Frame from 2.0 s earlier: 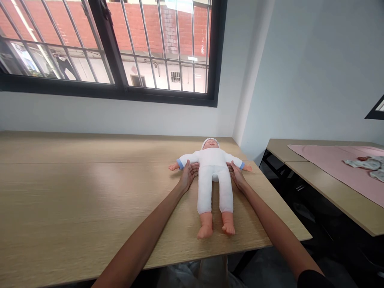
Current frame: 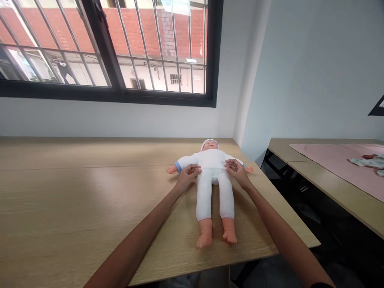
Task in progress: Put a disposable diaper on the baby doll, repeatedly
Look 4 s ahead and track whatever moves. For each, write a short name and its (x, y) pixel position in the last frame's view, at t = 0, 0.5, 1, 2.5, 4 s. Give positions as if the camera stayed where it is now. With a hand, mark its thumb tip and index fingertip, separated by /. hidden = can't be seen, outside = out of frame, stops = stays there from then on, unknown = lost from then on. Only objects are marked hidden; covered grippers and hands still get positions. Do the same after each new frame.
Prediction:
left hand: (201, 170)/(200, 169) (209, 168)/(210, 170) (213, 170)/(212, 169) (210, 159)/(208, 154) (195, 171)/(195, 163)
right hand: (227, 169)/(226, 162) (221, 168)/(219, 168) (218, 171)/(215, 169) (210, 160)/(213, 154) (224, 165)/(225, 161)

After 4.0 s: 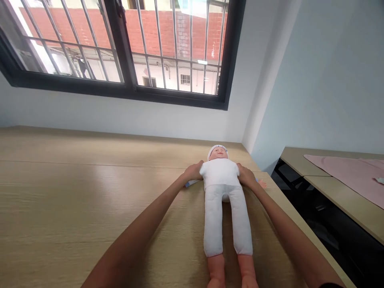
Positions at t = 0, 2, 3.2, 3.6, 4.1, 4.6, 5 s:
left hand: (204, 178)/(204, 169) (208, 180)/(209, 188) (214, 185)/(209, 182) (215, 184)/(209, 184) (215, 194)/(207, 188) (215, 195)/(211, 193) (212, 187)/(210, 182)
right hand: (235, 173)/(236, 169) (246, 178)/(238, 182) (239, 184)/(238, 179) (239, 184)/(239, 181) (235, 192)/(236, 186) (235, 192)/(233, 188) (237, 187)/(236, 182)

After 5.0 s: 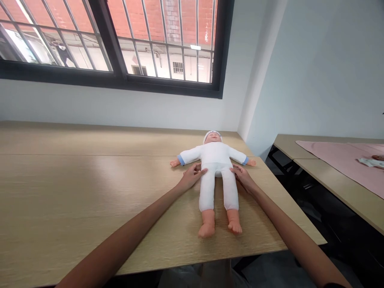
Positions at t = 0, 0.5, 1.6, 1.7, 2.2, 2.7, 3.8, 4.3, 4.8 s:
left hand: (206, 169)/(205, 166) (180, 160)/(175, 163) (186, 161)/(185, 160) (186, 163)/(184, 160) (184, 167)/(181, 161) unknown
right hand: (230, 169)/(229, 165) (248, 163)/(249, 163) (243, 165)/(244, 164) stops

